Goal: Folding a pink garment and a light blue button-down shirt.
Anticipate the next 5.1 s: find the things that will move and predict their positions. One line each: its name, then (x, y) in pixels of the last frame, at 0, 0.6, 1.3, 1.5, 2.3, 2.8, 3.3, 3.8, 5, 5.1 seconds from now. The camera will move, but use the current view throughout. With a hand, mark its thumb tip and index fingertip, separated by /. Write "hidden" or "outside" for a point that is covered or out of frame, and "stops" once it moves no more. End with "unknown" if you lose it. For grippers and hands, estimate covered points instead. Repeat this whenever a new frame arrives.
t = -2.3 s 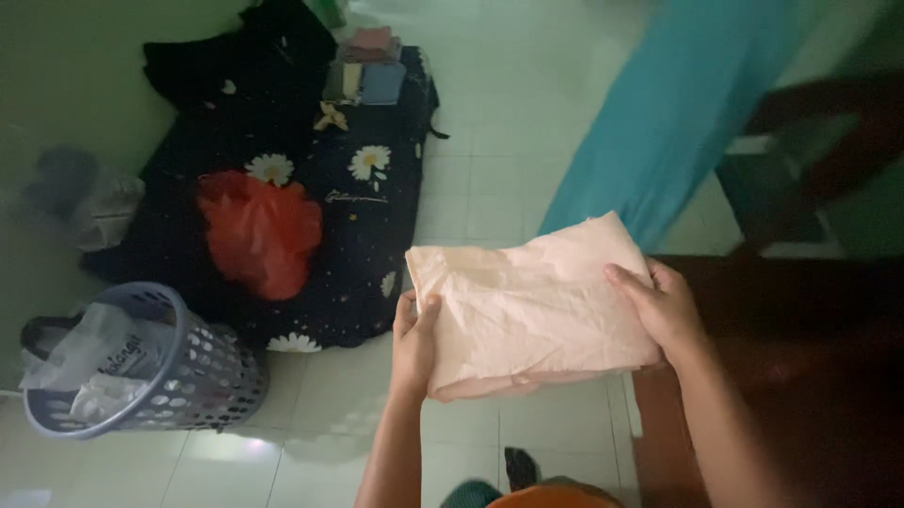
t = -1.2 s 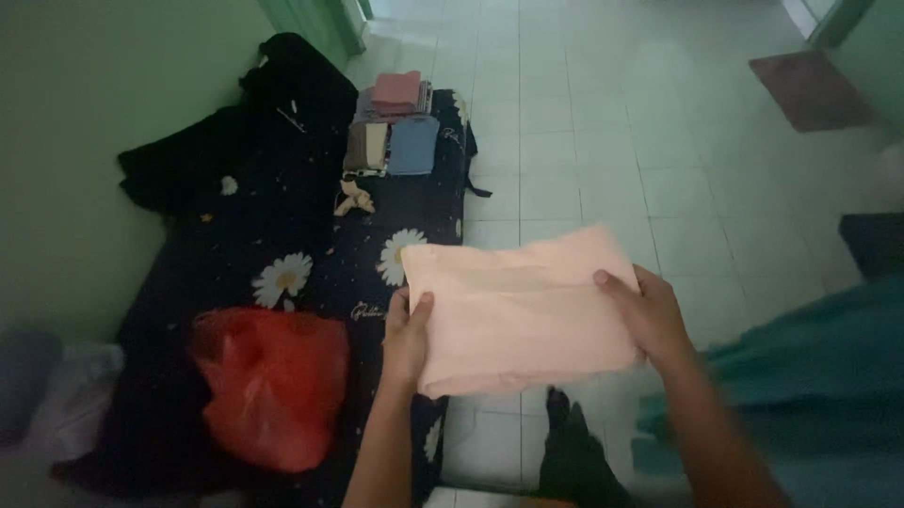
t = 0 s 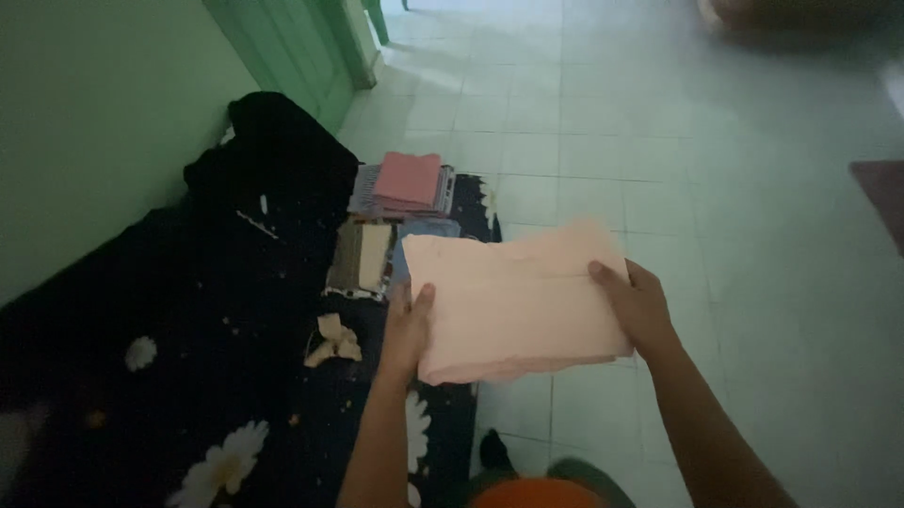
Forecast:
folded pink garment: (514, 305) (470, 101) (445, 75) (438, 91) (406, 119) (390, 128) (407, 132) (395, 67) stops
left hand: (430, 282)/(422, 276) (404, 152)/(387, 159) (402, 140)/(389, 137) (398, 149)/(387, 148) (375, 170)/(357, 174) (384, 173)/(373, 161) (370, 192)/(353, 185) (409, 157)/(391, 146) (353, 117)/(325, 102) (342, 124)/(313, 110)
right hand: (594, 262)/(597, 265) (542, 139)/(547, 154) (505, 119)/(508, 137) (492, 131)/(494, 148) (451, 166)/(467, 166) (403, 186)/(401, 168) (442, 173)/(453, 158) (452, 116)/(452, 101) (399, 72)/(388, 57) (387, 71)/(374, 58)

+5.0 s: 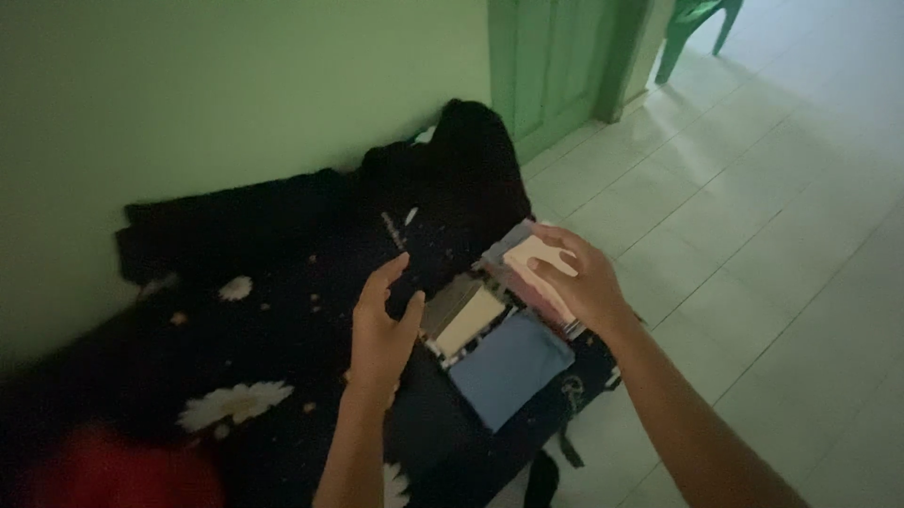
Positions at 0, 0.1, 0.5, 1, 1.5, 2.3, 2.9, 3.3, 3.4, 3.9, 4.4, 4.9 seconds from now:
left hand: (420, 295)/(405, 255) (401, 294)/(384, 257) (373, 276)/(351, 248) (373, 286)/(342, 268) (265, 438)/(211, 440) outside outside outside outside outside outside outside
right hand: (531, 261)/(539, 229) (515, 253)/(520, 221) (473, 217)/(467, 190) (446, 205)/(428, 184) (308, 305)/(272, 288) outside outside outside outside outside outside outside

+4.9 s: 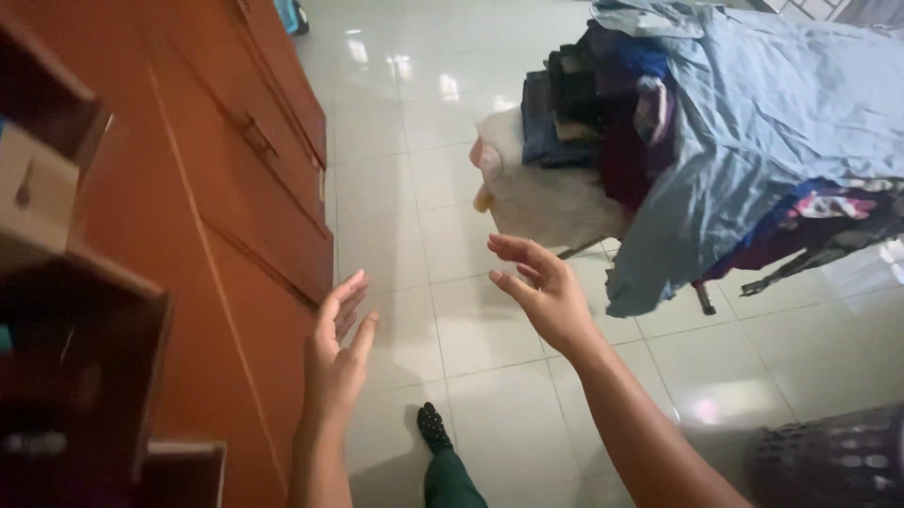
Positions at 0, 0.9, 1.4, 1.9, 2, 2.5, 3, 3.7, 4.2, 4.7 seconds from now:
left hand: (375, 307)/(366, 270) outside outside outside outside outside outside outside outside outside
right hand: (493, 270)/(493, 239) outside outside outside outside outside outside outside outside outside

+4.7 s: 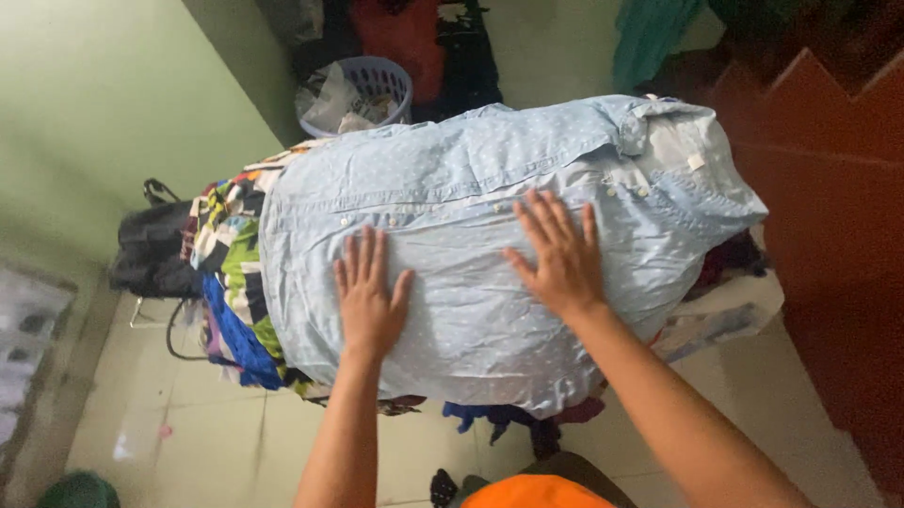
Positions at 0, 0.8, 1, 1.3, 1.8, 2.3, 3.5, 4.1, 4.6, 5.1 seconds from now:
light blue button-down shirt: (487, 233) (487, 233) (487, 233) (487, 233) (472, 228) (468, 226) (461, 227) (467, 219) (467, 208) (466, 205)
left hand: (408, 272)/(379, 230) (437, 265)/(423, 218) (436, 261)/(416, 213) (449, 239)/(463, 197) (599, 158)/(602, 117) (606, 150)/(610, 122) (625, 144)/(632, 135) (641, 147)/(635, 133) (627, 130)/(637, 110) (628, 152)/(634, 128)
right hand: (503, 251)/(515, 203) (474, 280)/(472, 233) (528, 268)/(525, 224) (628, 201)/(630, 176) (668, 106)/(654, 85) (653, 114)/(646, 101) (701, 115)/(705, 109) (711, 113)/(719, 122) (651, 149)/(675, 150) (682, 126)/(697, 134)

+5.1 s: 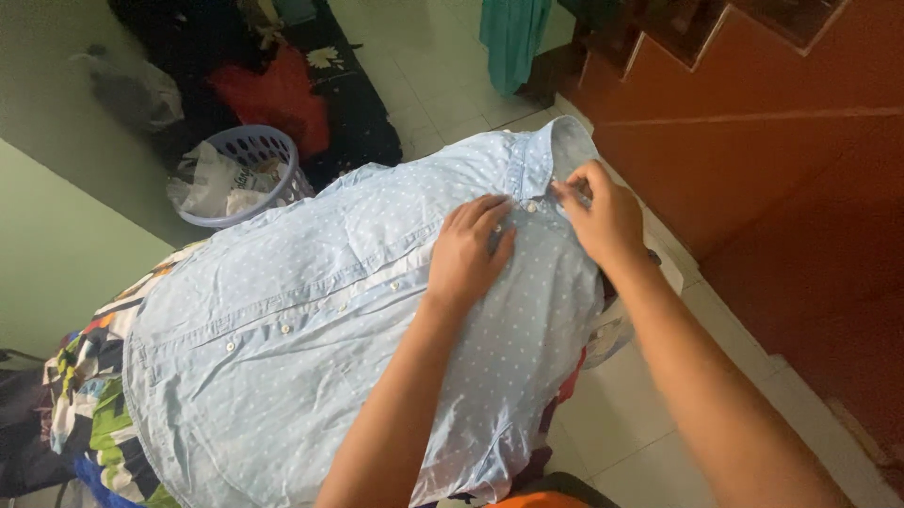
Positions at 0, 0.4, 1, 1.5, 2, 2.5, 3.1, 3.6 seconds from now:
light blue button-down shirt: (367, 313) (374, 316) (390, 335) (400, 338) (395, 330) (386, 342) stops
left hand: (513, 232)/(510, 207) (509, 224)/(492, 220) (334, 319)/(320, 320) (253, 365)/(233, 362) (194, 382)/(171, 372) (331, 372)/(315, 330) (224, 415)/(181, 391) (313, 423)/(282, 383)
right hand: (560, 184)/(577, 187) (583, 194)/(611, 215) (471, 264)/(475, 236) (474, 232)/(527, 226) (483, 225)/(527, 228) (356, 371)/(338, 333) (480, 304)/(494, 256) (389, 411)/(379, 361)

